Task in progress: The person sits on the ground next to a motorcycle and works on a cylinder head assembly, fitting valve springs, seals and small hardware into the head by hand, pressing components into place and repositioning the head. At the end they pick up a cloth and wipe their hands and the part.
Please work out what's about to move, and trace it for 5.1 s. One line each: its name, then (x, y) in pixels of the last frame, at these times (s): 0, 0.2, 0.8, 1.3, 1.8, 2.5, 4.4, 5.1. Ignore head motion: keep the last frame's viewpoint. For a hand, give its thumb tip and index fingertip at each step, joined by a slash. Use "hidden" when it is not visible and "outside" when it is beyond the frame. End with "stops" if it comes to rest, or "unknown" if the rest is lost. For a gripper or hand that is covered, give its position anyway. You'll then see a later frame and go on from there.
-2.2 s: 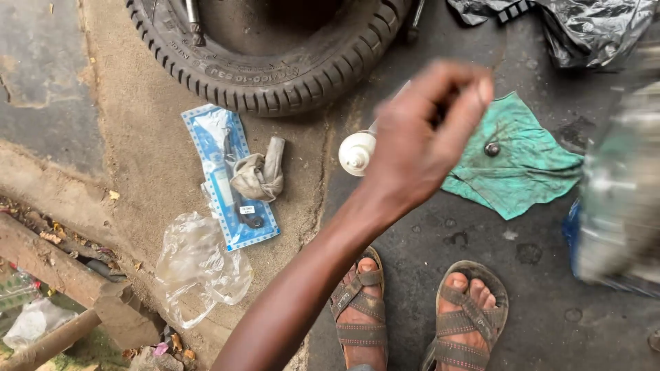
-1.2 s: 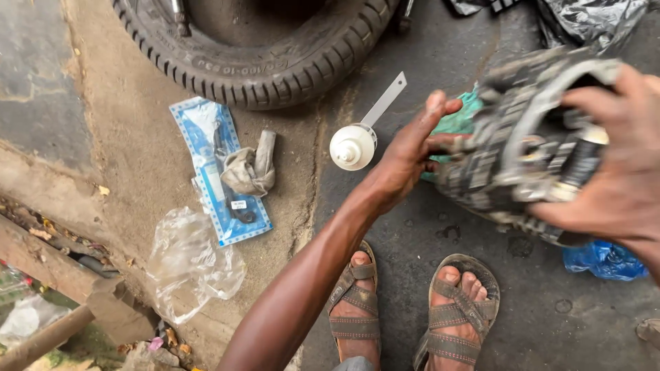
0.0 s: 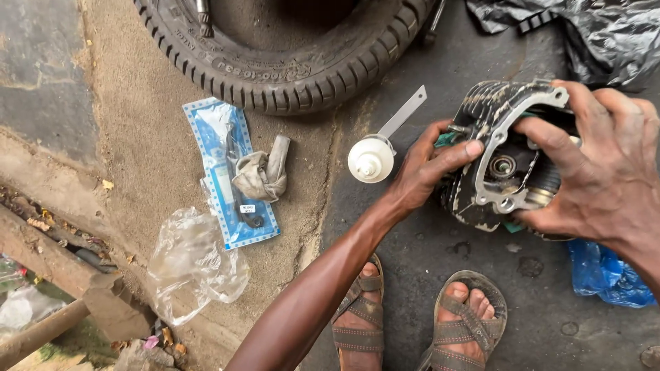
metal cylinder head: (521, 157) (517, 151) (521, 155) (527, 159) (536, 159) (527, 155) (540, 161) (540, 161)
left hand: (467, 155)/(456, 124) (463, 145)/(463, 133) (481, 163)/(456, 147) (478, 169)/(453, 135) (489, 188)/(444, 116) (498, 173)/(493, 174) (356, 205)/(349, 181) (434, 239)/(439, 216)
right hand: (508, 204)/(516, 125) (507, 203)/(507, 120) (513, 205)/(507, 128) (506, 203)/(506, 131) (516, 205)/(505, 127) (517, 203)/(496, 134) unknown

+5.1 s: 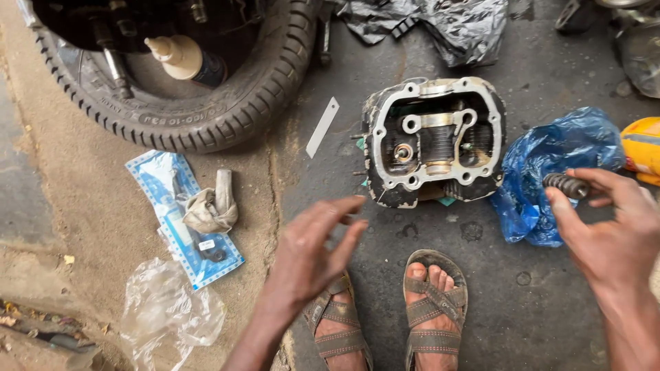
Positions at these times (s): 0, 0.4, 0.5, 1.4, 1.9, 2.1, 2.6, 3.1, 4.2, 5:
metal cylinder head: (434, 141) (434, 141) (434, 141) (434, 141) (437, 129) (436, 129) (430, 128) (427, 128) (407, 134) (407, 134)
coiled valve spring: (563, 184) (410, 172) (403, 164) (399, 146) (399, 145) (399, 145) (403, 140) (403, 144) (365, 145) (365, 145)
round metal spring retainer: (580, 190) (414, 175) (406, 167) (391, 153) (386, 144) (395, 148) (406, 147) (408, 150) (428, 182) (429, 196)
left hand: (363, 225)/(363, 205) (386, 210)/(384, 187) (372, 204)/(369, 180) (391, 167)/(385, 148) (382, 151)/(378, 138) (385, 151)/(382, 149) (396, 148)/(388, 140) (399, 151)/(364, 126) (422, 200)/(418, 163) (419, 201)/(419, 186)
right hand: (552, 194)/(581, 175) (404, 183)/(415, 157) (394, 176)/(404, 151) (415, 160)/(421, 139) (421, 153)/(457, 95) (421, 155)/(456, 98) (420, 153)/(449, 93) (420, 159)/(454, 109) (449, 186)/(426, 178) (448, 201)/(436, 188)

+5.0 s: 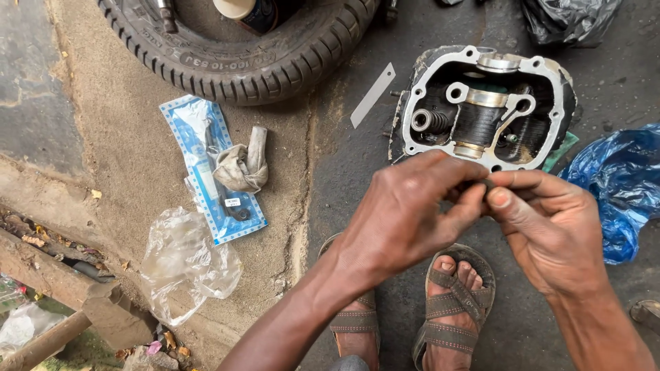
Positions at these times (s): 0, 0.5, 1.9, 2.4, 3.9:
metal cylinder head: (485, 113) (485, 113) (536, 108) (510, 121) (505, 122)
coiled valve spring: (429, 121) (429, 121) (507, 120) (465, 133) (556, 118)
round metal spring retainer: (487, 189) (420, 122) (506, 123) (463, 136) (579, 103)
left hand: (478, 194)/(479, 176) (415, 122)/(416, 113) (495, 127)/(463, 77) (453, 143)/(426, 104) (453, 147)/(420, 102)
right hand: (505, 197)/(493, 181) (524, 126)/(586, 82) (619, 102)/(602, 92) (558, 115)/(572, 91) (569, 124)/(592, 112)

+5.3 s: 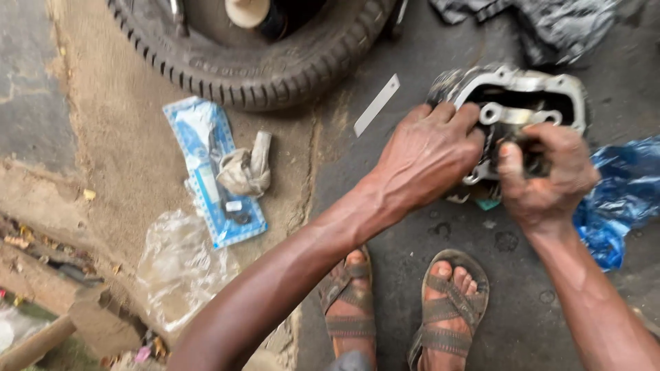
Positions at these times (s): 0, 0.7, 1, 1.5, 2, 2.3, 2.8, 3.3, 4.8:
metal cylinder head: (507, 129) (507, 129) (507, 129) (524, 124) (500, 133) (497, 128) (511, 133) stops
coiled valve spring: (524, 144) (508, 132) (460, 128) (590, 107) (554, 110) (554, 111) (561, 140) (577, 133) (564, 142)
round metal spring retainer: hidden hidden hidden hidden (572, 102) (574, 104) hidden hidden (574, 136)
left hand: (468, 148)/(461, 141) (446, 128)/(443, 110) (414, 132)/(405, 111) (482, 116)/(451, 81) (447, 136)/(418, 105) (449, 133)/(398, 91) (512, 296)/(510, 286) (601, 202)/(600, 201) (464, 139)/(453, 144)
right hand: (512, 140)/(532, 135) (506, 137)/(535, 119) (458, 142)/(466, 130) (603, 115)/(612, 110) (564, 116)/(590, 108) (558, 120)/(583, 117) (566, 145)/(590, 135) (585, 138)/(611, 131) (561, 147)/(585, 133)

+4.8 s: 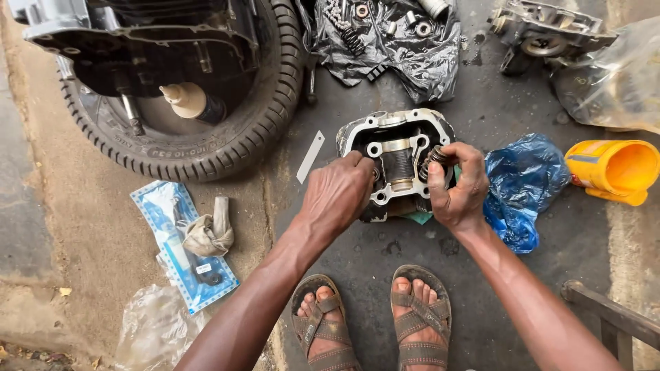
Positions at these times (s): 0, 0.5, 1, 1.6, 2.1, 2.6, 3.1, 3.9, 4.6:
metal cylinder head: (397, 163) (397, 163) (397, 163) (397, 163) (397, 163) (392, 157) (390, 157) (375, 156) (379, 158)
coiled valve spring: (435, 160) (435, 167) (436, 167) (355, 181) (355, 178) (364, 172) (373, 174) (364, 173) (368, 176)
round metal spring retainer: (440, 154) (441, 161) (404, 170) (356, 180) (355, 178) (363, 172) (372, 175) (364, 176) (367, 179)
left hand: (364, 172)/(358, 178) (366, 183)/(361, 180) (348, 183)/(339, 164) (322, 201)/(320, 188) (340, 187)/(341, 173) (349, 181)/(349, 169) (351, 179)/(338, 150) (352, 176)/(341, 154) (354, 177)/(340, 157)
right hand: (434, 164)/(447, 150) (434, 168)/(450, 154) (433, 167)/(449, 151) (356, 191)/(354, 178) (356, 186)/(356, 169) (381, 173)/(403, 135) (387, 180)/(406, 133) (364, 177)/(384, 116) (376, 182)/(387, 119)

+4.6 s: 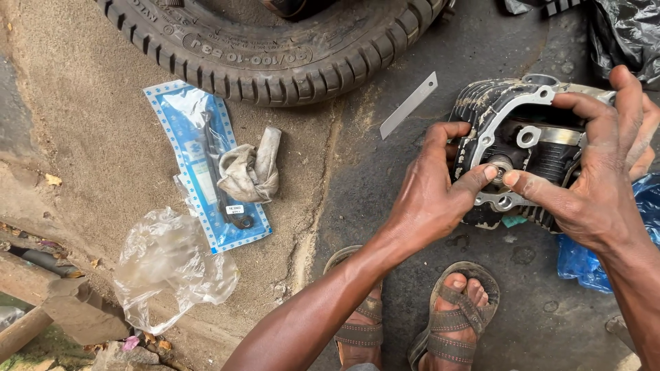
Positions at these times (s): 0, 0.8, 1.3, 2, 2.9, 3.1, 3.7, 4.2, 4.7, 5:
metal cylinder head: (534, 153) (533, 151) (536, 152) (534, 150) (536, 149) (534, 154) (530, 155) (531, 152) (531, 153) (521, 154)
left hand: (491, 169)/(464, 126) (486, 180)/(455, 130) (486, 172)/(457, 130) (498, 174)/(457, 130) (506, 176)/(457, 122) (503, 171)/(460, 116) (491, 174)/(447, 123) (478, 169)/(458, 126) (477, 172)/(454, 134) (473, 170)/(449, 130)
right hand: (505, 177)/(565, 97) (499, 177)/(563, 96) (500, 177)/(560, 99) (509, 170)/(557, 110) (506, 171)/(562, 100) (506, 173)/(561, 103) (504, 173)/(554, 101) (499, 171)/(562, 101) (493, 169)/(550, 93) (512, 168)/(537, 99)

